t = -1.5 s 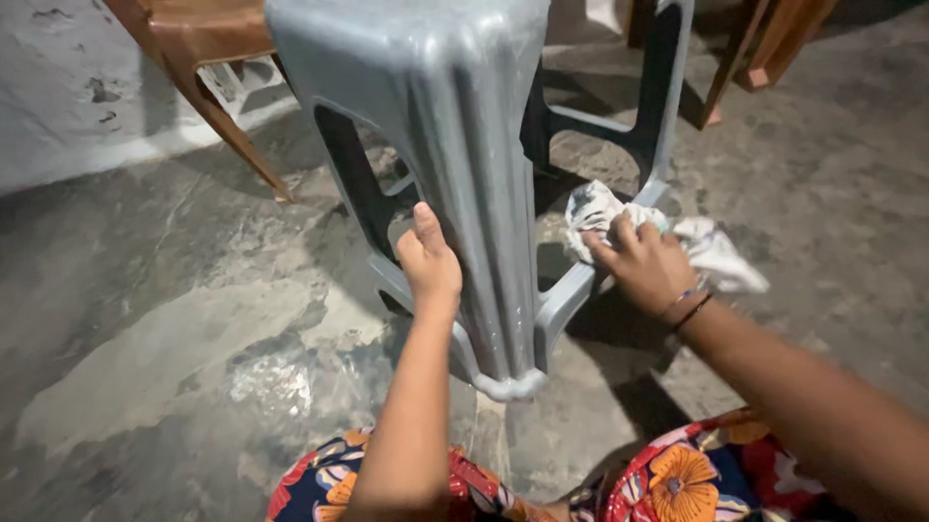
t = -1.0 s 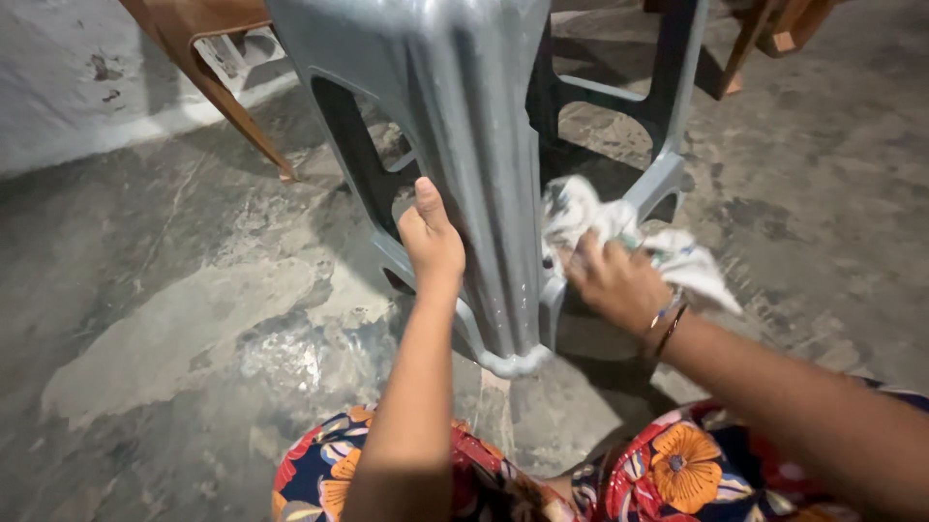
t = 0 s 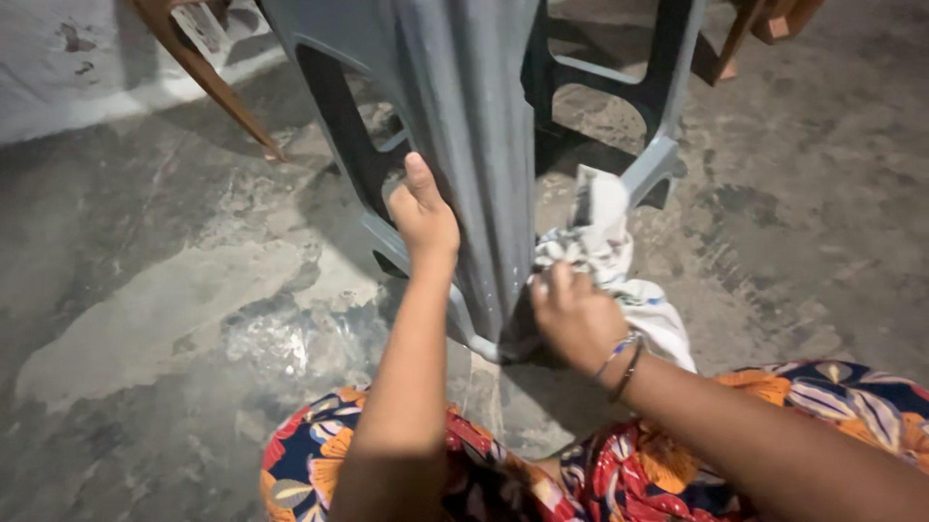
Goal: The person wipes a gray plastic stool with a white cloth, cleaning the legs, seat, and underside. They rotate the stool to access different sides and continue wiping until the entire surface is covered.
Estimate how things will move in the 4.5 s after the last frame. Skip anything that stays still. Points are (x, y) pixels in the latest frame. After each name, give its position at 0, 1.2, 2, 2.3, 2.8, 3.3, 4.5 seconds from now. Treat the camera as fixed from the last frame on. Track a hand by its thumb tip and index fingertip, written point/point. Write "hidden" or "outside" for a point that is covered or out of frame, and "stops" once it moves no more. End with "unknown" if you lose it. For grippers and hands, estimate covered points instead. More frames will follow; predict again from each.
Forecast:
gray plastic stool: (467, 130) (466, 121) (474, 133) (468, 131) (473, 118) (469, 109) (473, 108)
white cloth: (602, 258) (569, 224) (615, 154) (595, 171) (611, 173) (621, 158) (559, 270)
left hand: (412, 157)/(429, 204) (409, 160)/(434, 202) (419, 162)/(432, 206) (417, 166)/(446, 187) (417, 171)/(441, 193) (414, 173)/(438, 184) (416, 165)/(439, 177)
right hand: (556, 303)/(548, 285) (549, 255)/(570, 214) (615, 173)/(620, 119) (599, 192)/(602, 162) (610, 190)/(608, 167) (616, 182)/(616, 145) (567, 258)/(558, 229)

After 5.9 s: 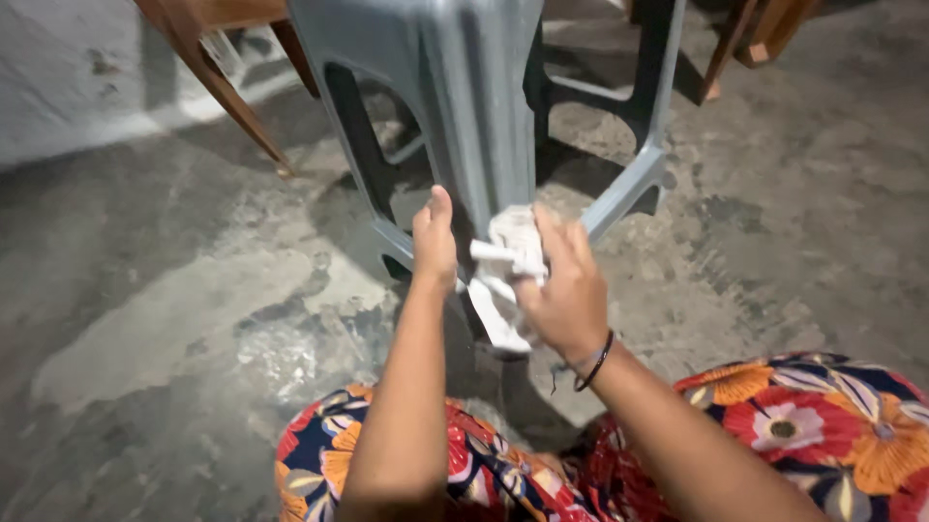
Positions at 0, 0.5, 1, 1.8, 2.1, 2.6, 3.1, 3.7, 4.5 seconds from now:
gray plastic stool: (482, 145) (484, 153) (488, 147) (500, 110) (500, 105) (495, 98) (493, 114) stops
white cloth: (507, 268) (511, 361) (493, 281) (477, 290) (483, 314) (455, 100) (463, 209) (485, 233) (483, 199)
left hand: (435, 189)/(449, 188) (437, 196)/(459, 196) (439, 196)/(461, 199) (446, 191)/(466, 195) (440, 187)/(458, 192) (378, 197)/(451, 178) (384, 205)/(447, 193) (380, 208)/(458, 210) (379, 201)/(462, 212)
right hand: (528, 278)/(540, 219) (513, 367)/(523, 324) (496, 309)/(509, 246) (486, 315)/(490, 266) (486, 325)/(487, 275) (452, 183)/(419, 136) (461, 256)/(438, 228) (469, 283)/(456, 260) (481, 249)/(456, 209)

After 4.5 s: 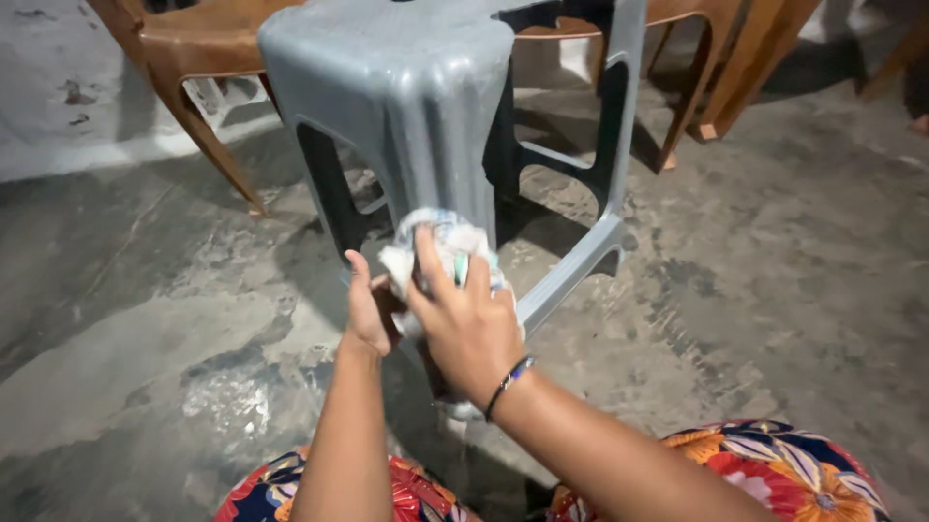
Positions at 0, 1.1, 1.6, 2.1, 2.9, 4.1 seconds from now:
gray plastic stool: (450, 177) (456, 182) (443, 168) (440, 188) (449, 190) (448, 198)
white cloth: (440, 258) (464, 327) (421, 216) (430, 291) (398, 146) (441, 264)
left hand: (340, 250)/(422, 265) (354, 260)/(402, 290) (340, 255)/(402, 234) (343, 264)/(412, 264) (350, 256)/(418, 247) (351, 266)/(423, 270)
right hand: (435, 306)/(412, 267) (454, 375)/(441, 361) (394, 275)/(380, 245) (413, 336)/(403, 314) (363, 208)/(352, 175) (444, 326)/(419, 304)

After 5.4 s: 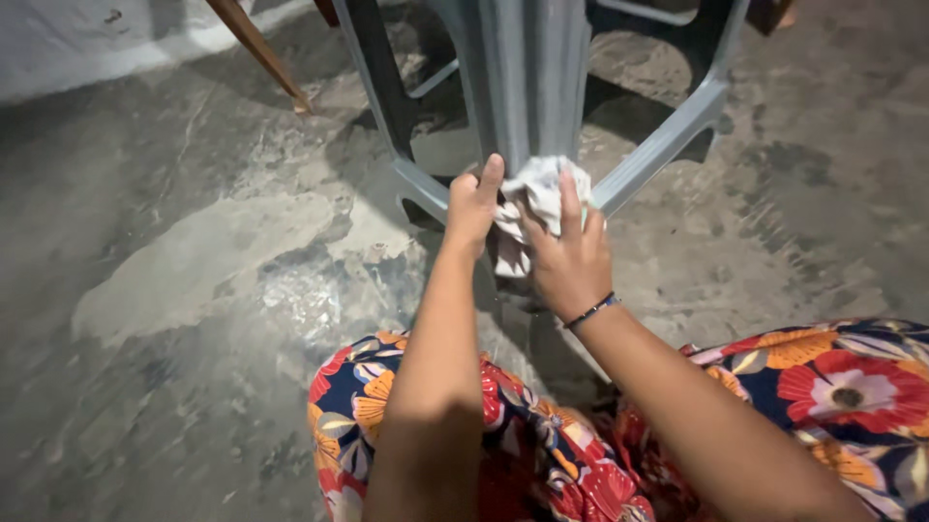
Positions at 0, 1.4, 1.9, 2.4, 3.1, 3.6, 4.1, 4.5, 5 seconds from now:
gray plastic stool: (525, 94) (527, 127) (534, 130) (531, 148) (532, 129) (534, 130) (539, 133) (528, 102) (520, 84)
white cloth: (537, 203) (534, 302) (487, 293) (530, 299) (556, 278) (535, 300) (536, 307) (634, 134) (551, 270)
left hand: (494, 158)/(509, 177) (487, 159)/(489, 193) (498, 165)/(494, 200) (499, 174)/(486, 206) (505, 166)/(495, 200) (504, 162)/(494, 198) (507, 169)/(500, 199) (505, 166)/(503, 199) (492, 160)/(493, 197)
right hand: (540, 236)/(518, 198) (525, 332)/(530, 306) (452, 303)/(461, 303) (501, 321)/(497, 312) (573, 305)/(568, 288) (512, 327)/(511, 313) (552, 321)/(537, 311) (630, 158)/(649, 98) (565, 295)/(560, 251)

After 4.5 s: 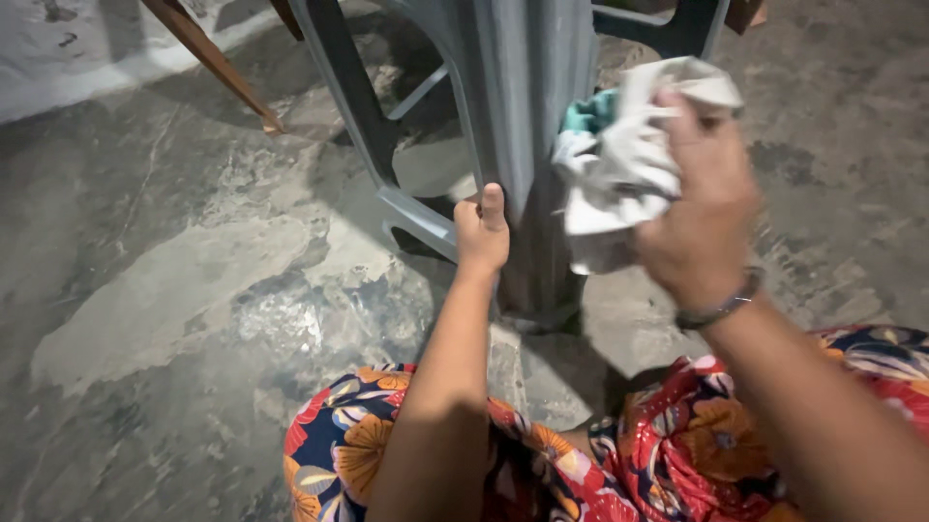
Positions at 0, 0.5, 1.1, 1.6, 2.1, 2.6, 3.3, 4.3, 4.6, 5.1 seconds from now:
gray plastic stool: (515, 119) (505, 99) (502, 103) (497, 81) (492, 63) (483, 67) (492, 82) (477, 90) stops
white cloth: (631, 157) (549, 290) (549, 318) (598, 199) (682, 91) (594, 206) (702, 116) (690, 143) (619, 220) (701, 123)
left hand: (494, 189)/(494, 219) (480, 181)/(484, 217) (485, 181)/(487, 217) (487, 191)/(495, 215) (475, 198)/(487, 225) (463, 205)/(472, 231) (477, 207)/(493, 216) (465, 207)/(471, 213) (462, 204)/(480, 214) (470, 204)/(488, 203)
right hand: (628, 182)/(646, 119) (565, 316)/(557, 270) (572, 314)/(559, 282) (600, 241)/(608, 179) (688, 104)/(678, 89) (619, 237)/(603, 210) (688, 126)/(686, 116) (686, 146)/(677, 137) (613, 229)/(617, 202) (696, 134)/(698, 87)

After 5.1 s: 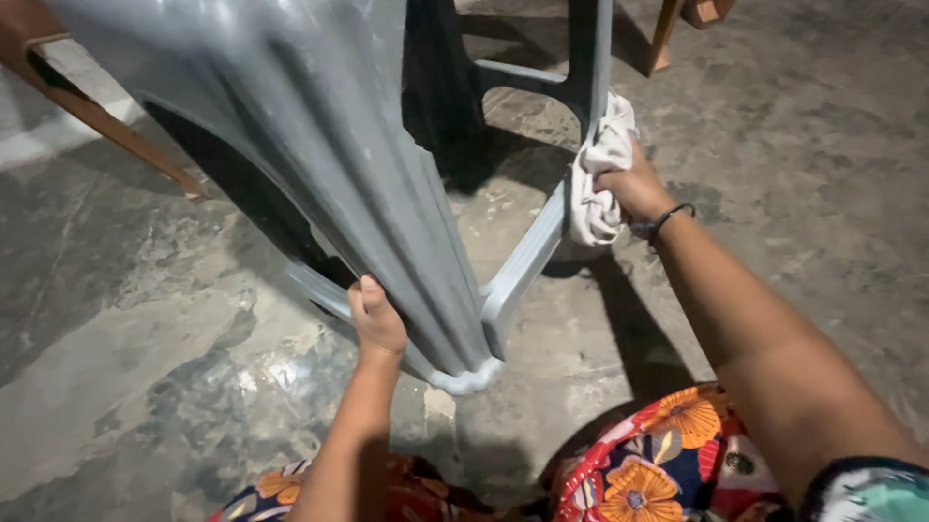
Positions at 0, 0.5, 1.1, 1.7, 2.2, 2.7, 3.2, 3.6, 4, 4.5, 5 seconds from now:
gray plastic stool: (372, 160) (391, 159) (378, 154) (320, 166) (308, 139) (312, 140) (312, 144) (316, 145) (307, 152) (301, 152) (296, 157)
white cloth: (601, 174) (517, 294) (573, 271) (552, 316) (428, 85) (515, 260) (528, 293) (474, 298) (420, 98) (499, 359) (277, 11)
left hand: (368, 278)/(396, 269) (377, 256)/(389, 277) (492, 319)/(463, 340) (490, 299)/(476, 326) (417, 252)/(461, 250) (400, 248)/(426, 278) (410, 256)/(440, 278) (417, 263)/(453, 280) (420, 261)/(449, 280) (413, 255)/(446, 277) (402, 253)/(447, 285)
right hand: (597, 185)/(594, 140) (479, 326)/(528, 250) (558, 304)/(573, 255) (552, 320)/(566, 280) (429, 174)/(460, 31) (504, 334)/(482, 277) (535, 315)/(526, 263) (478, 323)/(484, 266) (437, 121)/(426, 16) (507, 344)/(506, 299) (331, 74)/outside

